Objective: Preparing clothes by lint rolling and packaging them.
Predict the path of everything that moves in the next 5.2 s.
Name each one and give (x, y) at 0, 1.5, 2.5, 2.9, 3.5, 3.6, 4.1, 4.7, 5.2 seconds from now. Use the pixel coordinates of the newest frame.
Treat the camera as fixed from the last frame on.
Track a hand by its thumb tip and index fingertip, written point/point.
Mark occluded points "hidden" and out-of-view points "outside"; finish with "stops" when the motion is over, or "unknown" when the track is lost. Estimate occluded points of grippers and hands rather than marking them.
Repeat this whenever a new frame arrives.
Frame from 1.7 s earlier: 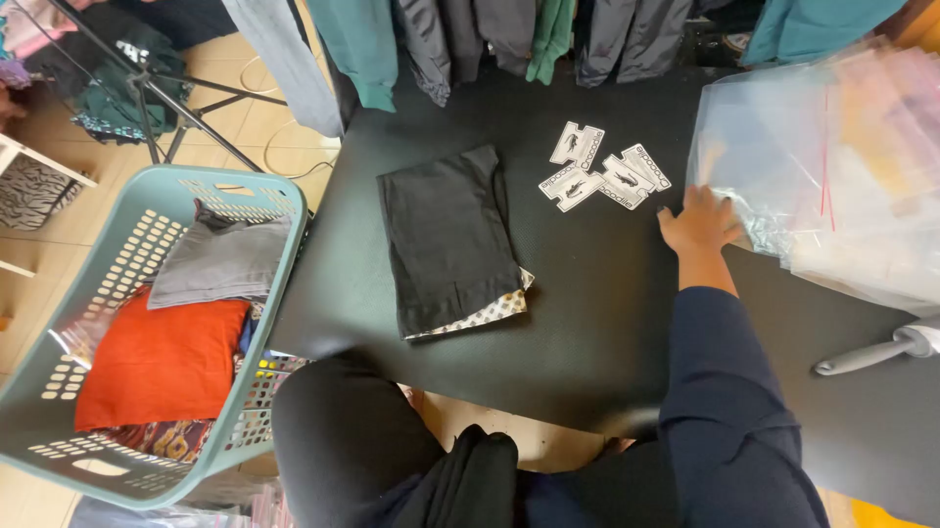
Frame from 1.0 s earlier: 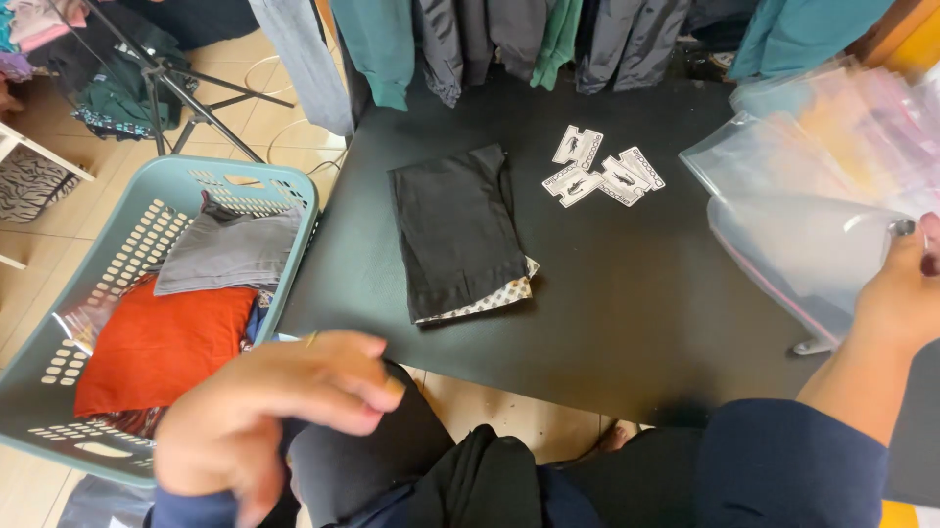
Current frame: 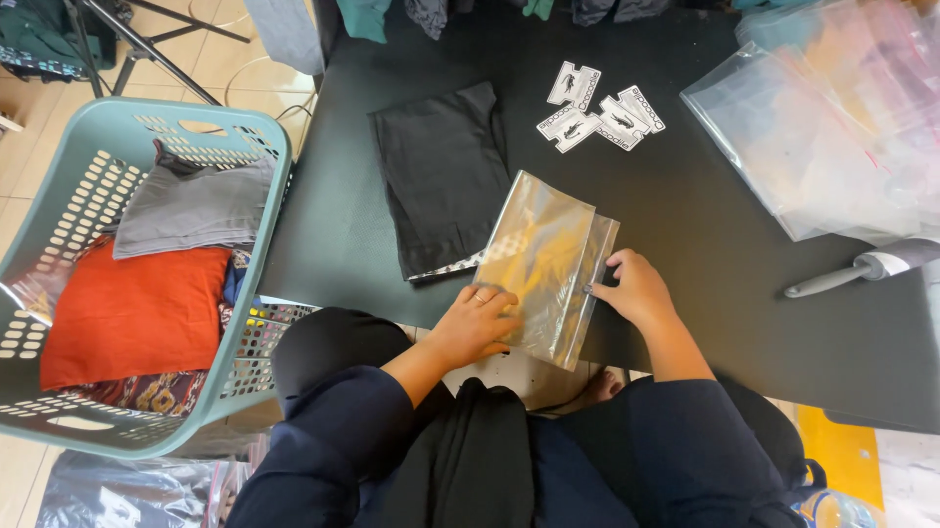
folded black trousers: (441, 179) (441, 179) (441, 179) (429, 175) (583, 290) (577, 290) (579, 292) (573, 292) (605, 282)
clear plastic zip bag: (543, 267) (536, 250) (318, 175) (319, 158) (383, 182) (399, 183) (415, 135) (442, 197) (432, 186)
left hand: (506, 352)/(517, 322) (508, 311)/(506, 268) (315, 226)/(249, 214) (318, 222)/(319, 211) (383, 225)/(389, 220) (392, 218)/(387, 216) (447, 233)/(430, 240) (450, 252)/(462, 225) (455, 247)/(468, 222)
right hand: (591, 290)/(612, 267) (546, 287)/(548, 290) (544, 242)/(555, 228) (466, 228)/(491, 205) (649, 297)/(653, 291) (630, 300)/(651, 286) (628, 303)/(640, 279) (628, 309)/(611, 272) (657, 291)/(643, 263)

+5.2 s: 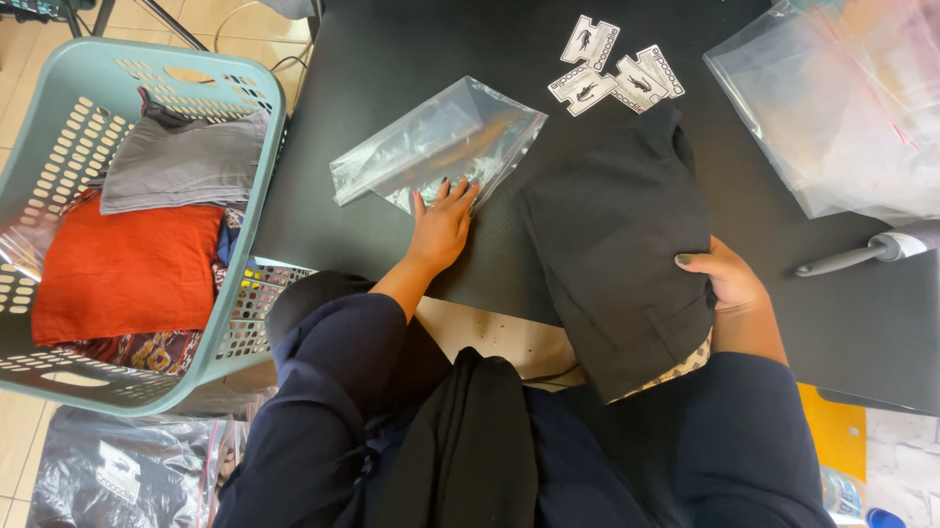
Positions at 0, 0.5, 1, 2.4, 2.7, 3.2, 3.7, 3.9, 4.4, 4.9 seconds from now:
folded black trousers: (623, 252) (594, 247) (584, 255) (532, 242) (528, 244) (535, 240) (535, 248) (528, 248) (538, 253) (537, 262)
clear plastic zip bag: (441, 147) (455, 150) (457, 152) (402, 181) (401, 181) (429, 153) (438, 153) (438, 156) (455, 160) (479, 160)
left hand: (463, 212)/(477, 186) (475, 220)/(488, 192) (490, 226)/(496, 193) (483, 185)/(490, 155) (483, 182)/(498, 154) (512, 199)/(532, 171) (514, 225)/(532, 187) (507, 237)/(530, 197) (512, 239)/(529, 209) (363, 202)/(332, 161)
right hand: (673, 264)/(660, 235) (644, 257)/(630, 227) (608, 249)/(617, 212) (513, 169)/(525, 158) (501, 175)/(510, 163) (522, 162)/(532, 147) (529, 165)/(533, 144) (531, 152)/(530, 140) (555, 173)/(557, 164) (620, 263)/(629, 239)

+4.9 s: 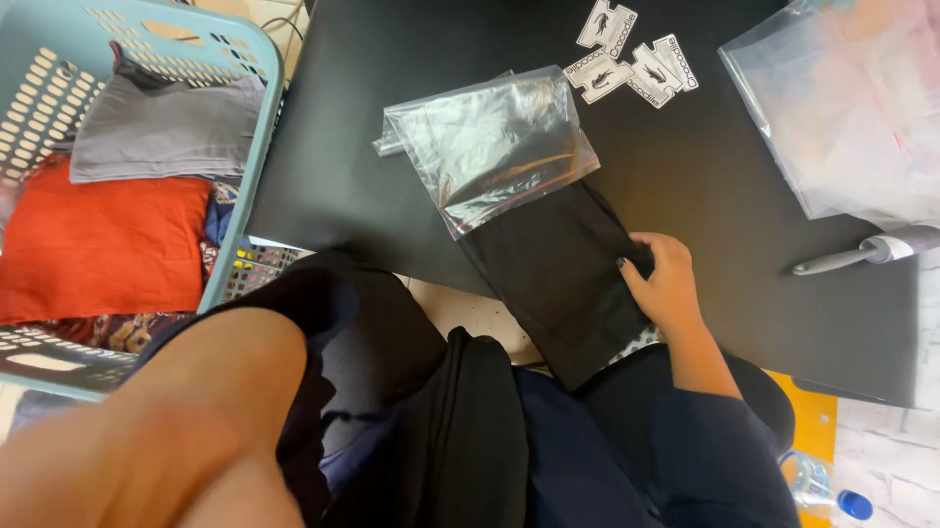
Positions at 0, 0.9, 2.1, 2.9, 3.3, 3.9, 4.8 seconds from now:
folded black trousers: (546, 257) (544, 255) (542, 250) (552, 240) (547, 214) (528, 205) (522, 175)
clear plastic zip bag: (492, 147) (492, 147) (488, 143) (488, 133) (460, 58) (454, 117) (474, 128)
left hand: (413, 202)/(385, 157) (529, 274)/(539, 251) (467, 208)/(445, 201) (502, 198)/(490, 179) (478, 183)/(469, 162) (478, 189)/(457, 181) (499, 202)/(499, 178)
right hand: (624, 259)/(634, 236) (619, 271)/(628, 240) (609, 256)/(619, 248) (613, 285)/(642, 273) (613, 264)/(625, 240) (597, 253)/(619, 243) (556, 228)/(611, 217)

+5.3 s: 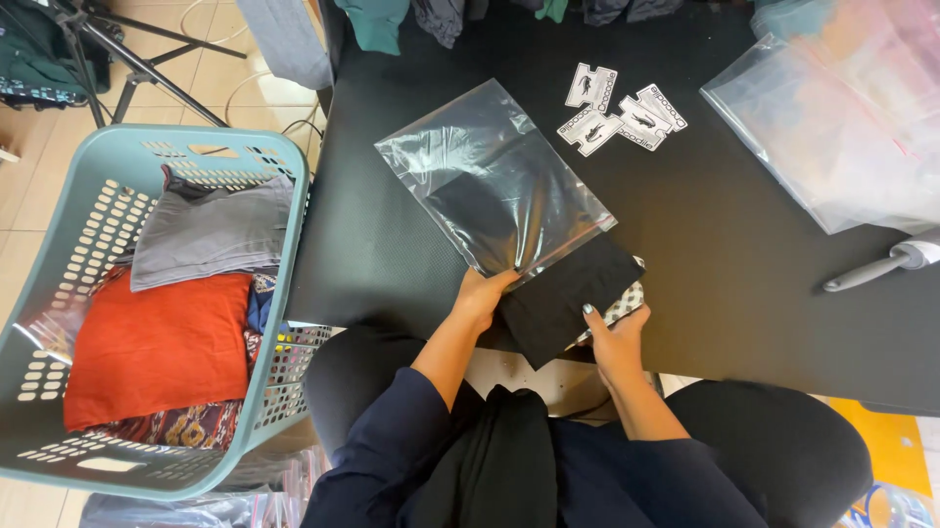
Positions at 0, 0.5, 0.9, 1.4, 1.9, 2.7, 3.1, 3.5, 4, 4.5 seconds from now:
folded black trousers: (532, 246) (496, 189) (489, 174) (492, 166) (492, 165) (488, 178) (488, 176) (490, 169) (486, 170) (501, 186)
clear plastic zip bag: (493, 179) (489, 171) (487, 168) (489, 161) (490, 159) (486, 174) (485, 170) (487, 164) (483, 166) (498, 183)
white Crocodile brand tag: (640, 125) (640, 125) (640, 125) (640, 125) (651, 126) (603, 249) (525, 269) (493, 226) (522, 160) (538, 191)
left hand: (527, 272)/(505, 251) (513, 255)/(495, 248) (514, 262)/(491, 242) (509, 253)/(493, 239) (511, 251)/(496, 237) (493, 263)/(477, 247) (491, 257)/(490, 258) (496, 254)/(493, 255) (513, 273)/(506, 234) (472, 261)/(487, 254)
right hand: (585, 305)/(629, 298) (544, 231)/(582, 227) (544, 233)/(574, 220) (638, 138)/(695, 112) (653, 145)/(680, 125) (624, 266)/(622, 247) (553, 275)/(541, 259) (518, 232)/(521, 222) (550, 217)/(576, 205) (585, 263)/(583, 260)

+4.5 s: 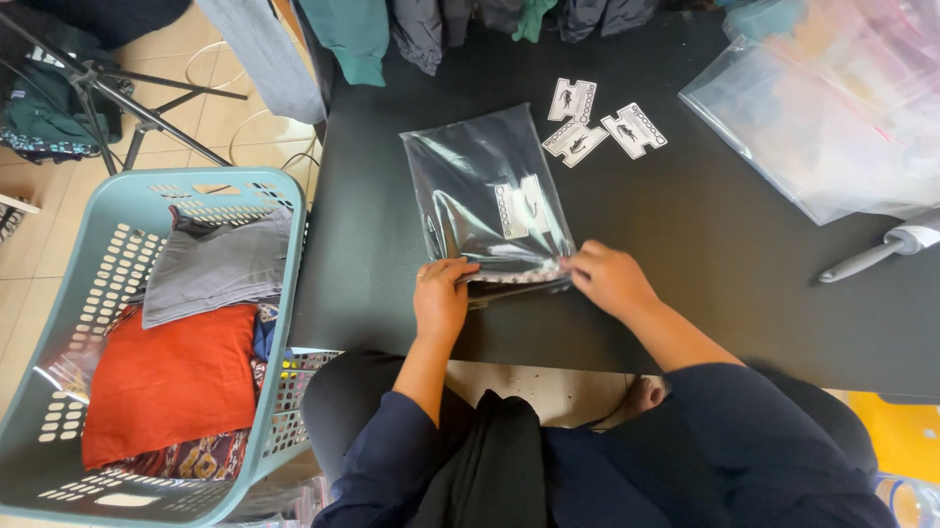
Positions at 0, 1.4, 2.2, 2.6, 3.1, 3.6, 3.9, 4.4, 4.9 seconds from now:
folded black trousers: (488, 205) (521, 246) (511, 246) (518, 239) stops
clear plastic zip bag: (485, 202) (520, 243) (511, 243) (518, 236) stops
white Crocodile brand tag: (523, 207) (537, 261) (531, 259) (523, 258) stops
gray lint roller: (891, 245) (558, 193) (542, 171) (498, 231) (483, 278) (488, 269) (529, 184) (493, 219) (481, 242)
left hand: (464, 279)/(477, 271) (463, 319)/(448, 269) (433, 313)/(434, 263) (422, 282)/(420, 272) (421, 306)/(410, 274) (413, 281)/(408, 279) (408, 267)/(409, 262) (404, 244)/(405, 244) (396, 231)/(401, 236)
right hand: (574, 273)/(571, 271) (588, 224)/(583, 201) (554, 202)/(557, 185) (541, 240)/(528, 224) (526, 275)/(509, 263) (529, 269)/(516, 256) (551, 218)/(548, 201) (535, 235)/(527, 219) (529, 249)/(516, 237)

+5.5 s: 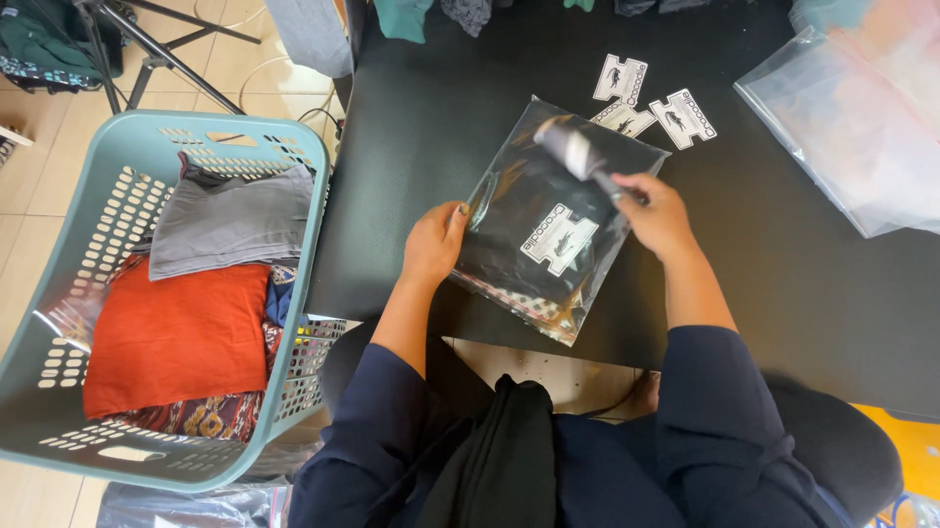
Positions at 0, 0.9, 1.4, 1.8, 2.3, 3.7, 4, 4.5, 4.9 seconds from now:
gray lint roller: (593, 169) (551, 277) (576, 223) (589, 198) (553, 258) (609, 182) (541, 297) (599, 277) (664, 188)
left hand: (462, 209)/(464, 211) (469, 215)/(467, 220) (471, 218)/(468, 222) (474, 218)/(469, 222) (474, 224)/(469, 226) (465, 242)/(466, 221) (464, 245)/(466, 222) (469, 244)/(469, 222) (494, 269)/(473, 220)
right hand: (615, 205)/(612, 187) (592, 279)/(582, 270) (608, 251)/(602, 233) (621, 232)/(615, 213) (601, 266)/(588, 251) (621, 214)/(620, 197) (585, 290)/(574, 284) (639, 285)/(631, 275) (682, 231)/(679, 211)

